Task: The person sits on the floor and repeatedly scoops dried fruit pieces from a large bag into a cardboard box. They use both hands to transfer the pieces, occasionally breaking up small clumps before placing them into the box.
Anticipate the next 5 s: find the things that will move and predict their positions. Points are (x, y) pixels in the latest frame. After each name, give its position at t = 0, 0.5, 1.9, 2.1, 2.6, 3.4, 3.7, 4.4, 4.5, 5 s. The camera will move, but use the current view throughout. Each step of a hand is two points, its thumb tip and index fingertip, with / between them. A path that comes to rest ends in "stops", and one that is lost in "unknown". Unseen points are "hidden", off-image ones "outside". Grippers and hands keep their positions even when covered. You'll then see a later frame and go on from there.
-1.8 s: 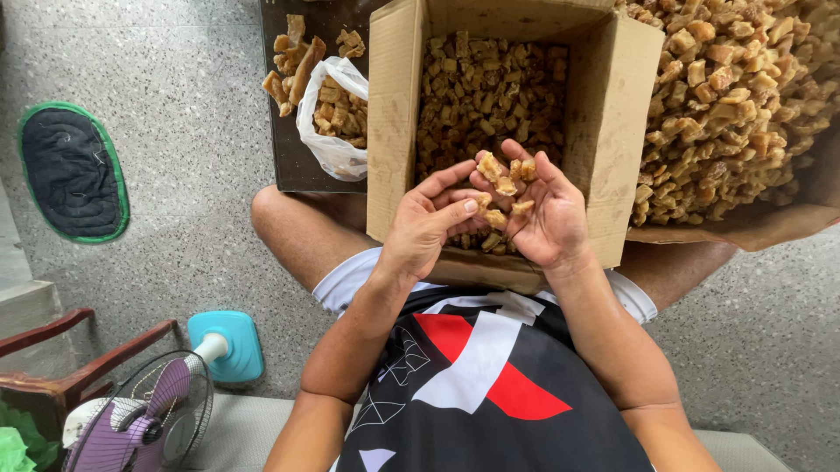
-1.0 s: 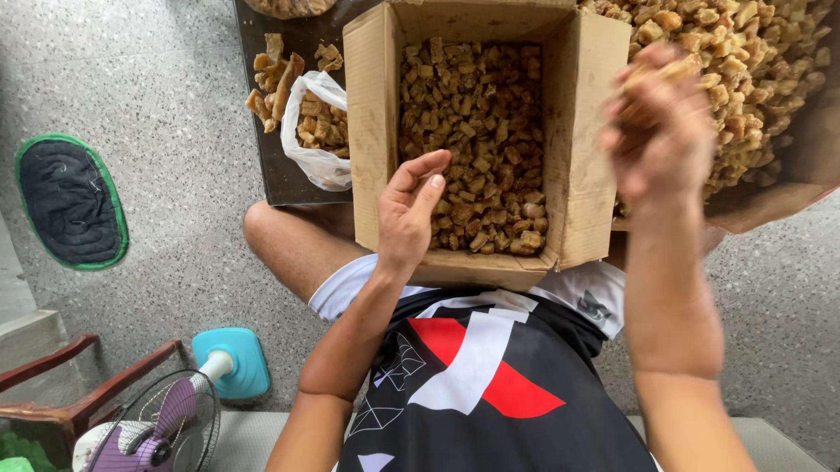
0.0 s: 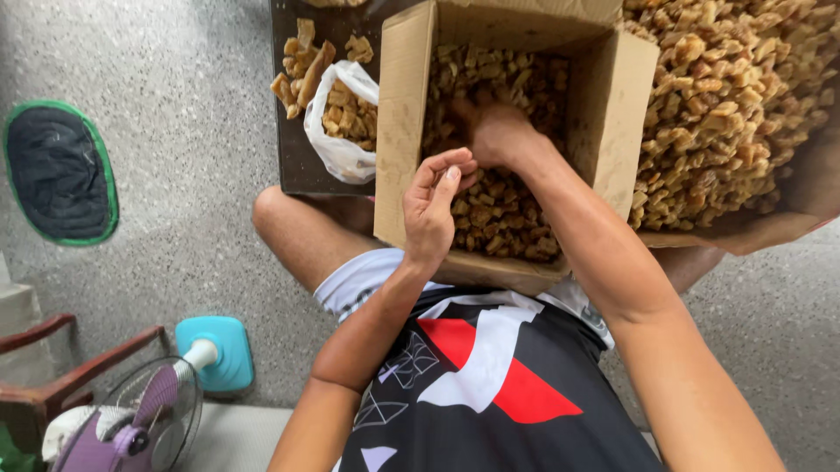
handful of dried fruit pieces: hidden hidden (503, 176) (506, 177) (497, 182) (476, 202) (466, 213) (494, 197) (495, 200) (486, 198)
left hand: (450, 174)/(462, 158) (454, 169)/(463, 152) (445, 164)/(471, 148) (442, 163)/(471, 150) (442, 166)/(472, 156) (457, 173)/(474, 175) (460, 173)/(467, 188) (496, 196)/(501, 182) (499, 200)/(503, 183) (466, 185)/(481, 173)
right hand: (462, 156)/(460, 115) (479, 183)/(477, 151) (555, 151)/(520, 134) (558, 143)/(516, 138) (540, 160)/(521, 135) (508, 166)/(490, 146) (501, 160)/(491, 136) (533, 184)/(520, 172) (529, 187)/(519, 176) (540, 186)/(513, 170)

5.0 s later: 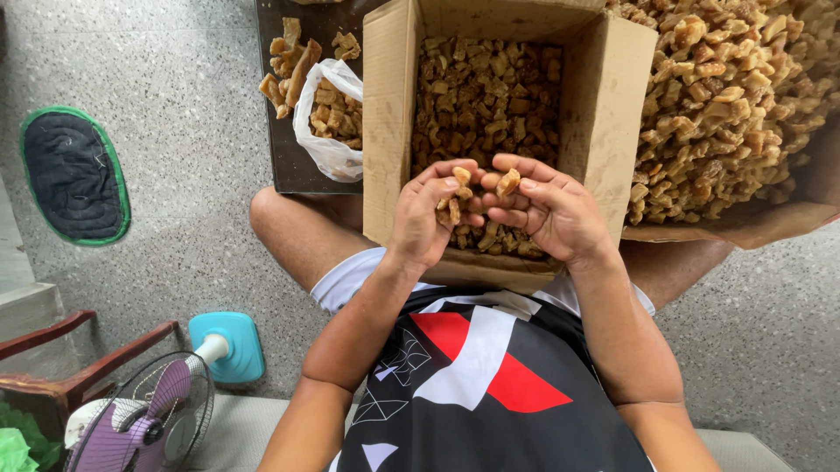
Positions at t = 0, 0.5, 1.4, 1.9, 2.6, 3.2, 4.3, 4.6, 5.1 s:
handful of dried fruit pieces: (472, 193) (485, 217) hidden hidden hidden hidden hidden hidden hidden
left hand: (452, 180)/(467, 167) (489, 221)/(507, 210) (525, 164)/(543, 146) (641, 60)/outside outside (641, 90)/(646, 55) (473, 221)/(457, 199) (472, 220)/(457, 201) (433, 175)/(452, 156)
right hand: (528, 179)/(501, 162) (509, 171)/(483, 169) (686, 120)/(743, 49) (667, 130)/(750, 41) outside (662, 36)/(683, 7) (464, 102)/(472, 64) (448, 149)/(466, 110) (477, 188)/(465, 152)

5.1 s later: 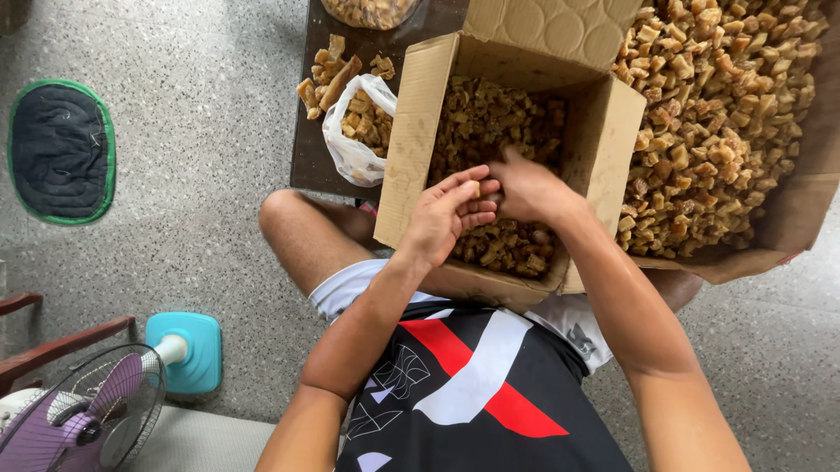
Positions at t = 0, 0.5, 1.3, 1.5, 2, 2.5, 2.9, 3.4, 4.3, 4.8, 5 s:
handful of dried fruit pieces: hidden (463, 190) (499, 207) (507, 203) (513, 205) (533, 218) (516, 220) (522, 221) hidden hidden hidden
left hand: (468, 183)/(484, 170) (448, 175)/(477, 163) (466, 183)/(487, 174) (471, 188)/(488, 174) (470, 188)/(486, 175) (476, 198)/(474, 186) (479, 202)/(483, 188) (506, 226)/(518, 181) (444, 184)/(460, 166) (445, 184)/(462, 171) (451, 187)/(469, 176)
right hand: (497, 205)/(489, 173) (486, 254)/(488, 209) (523, 226)/(509, 178) (535, 210)/(519, 171) (538, 200)/(522, 174) (563, 184)/(530, 198) (534, 200)/(510, 192) (529, 202)/(512, 192) (502, 274)/(474, 222) (495, 253)/(480, 210) (491, 230)/(489, 205)

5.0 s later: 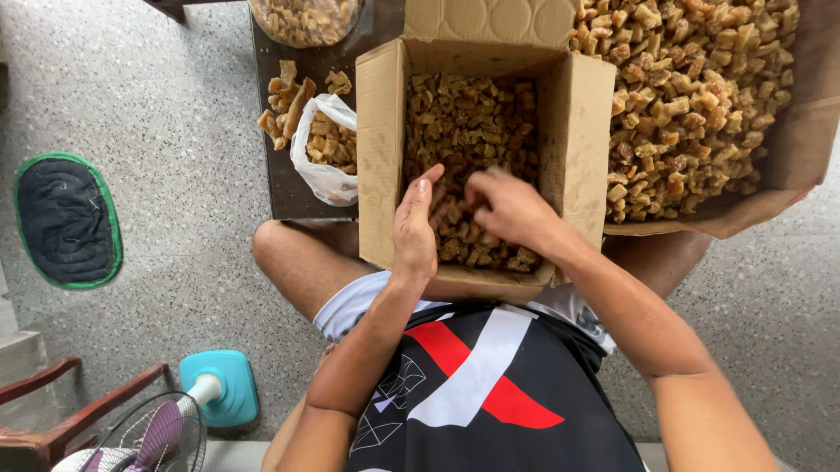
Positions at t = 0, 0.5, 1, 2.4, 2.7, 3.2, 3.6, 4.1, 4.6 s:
handful of dried fruit pieces: hidden hidden hidden (481, 186) (485, 190) (490, 193) (491, 196) (486, 196) (501, 194)
left hand: (422, 185)/(441, 169) (431, 189)/(444, 176) (434, 186)/(441, 170) (433, 182)/(446, 167) (437, 180)/(448, 165) (445, 186)/(450, 170) (426, 181)/(446, 157) (382, 187)/(463, 150) (380, 204)/(447, 153)
right hand: (472, 219)/(466, 194) (484, 133)/(495, 91) (475, 176)/(461, 143) (511, 177)/(479, 150) (504, 170)/(482, 155) (516, 169)/(489, 153) (525, 157)/(483, 156) (480, 200)/(479, 177) (498, 199)/(497, 181)

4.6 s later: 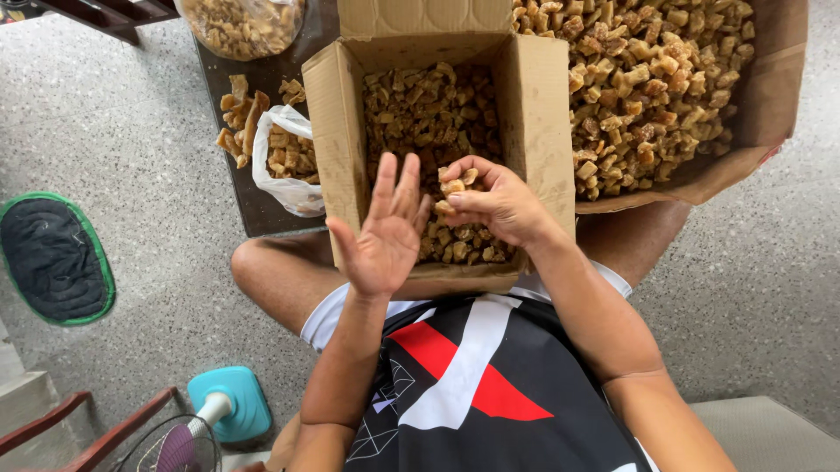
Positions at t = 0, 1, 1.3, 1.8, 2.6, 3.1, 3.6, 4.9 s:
left hand: (327, 218)/(394, 156) (401, 195)/(407, 180) (392, 193)/(400, 179) (390, 189)/(394, 171) (395, 194)/(403, 176) (399, 192)/(402, 173) (414, 210)/(415, 189) (427, 194)/(430, 184)
right hand: (454, 196)/(452, 177) (400, 144)/(407, 94) (420, 180)/(414, 140) (451, 190)/(429, 164) (433, 229)/(423, 211) (445, 262)/(428, 192) (454, 247)/(438, 210) (462, 170)/(445, 153)

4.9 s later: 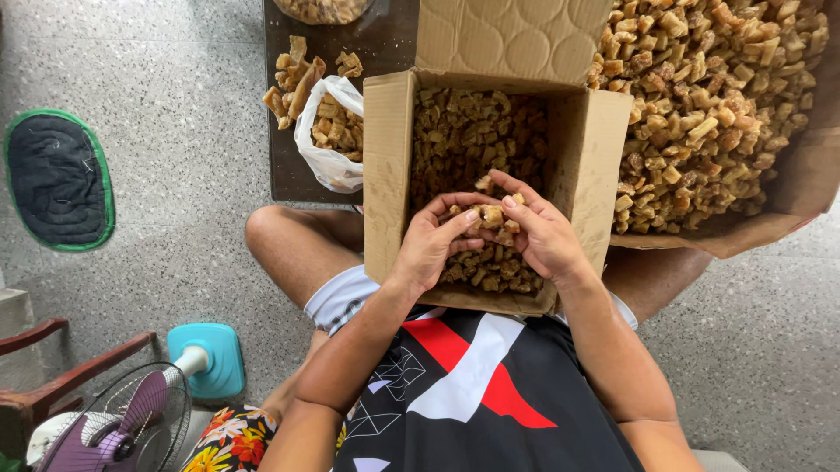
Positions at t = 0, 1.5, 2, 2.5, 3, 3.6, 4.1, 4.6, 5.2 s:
handful of dried fruit pieces: (488, 216) (494, 227) (709, 107) hidden hidden hidden hidden hidden hidden
left hand: (469, 214)/(472, 204) (402, 232)/(464, 184) (406, 202)/(444, 178) (406, 203)/(437, 177) (418, 192)/(447, 174) (447, 208)/(467, 204) (456, 207)/(463, 204) (440, 194)/(475, 194) (446, 201)/(466, 182)
right hand: (511, 199)/(494, 176) (491, 221)/(490, 202) (688, 113)/(707, 85) (447, 166)/(456, 135) (457, 233)/(473, 198) (484, 241)/(479, 213) (504, 240)/(481, 202) (507, 208)/(491, 195) (525, 194)/(497, 188)

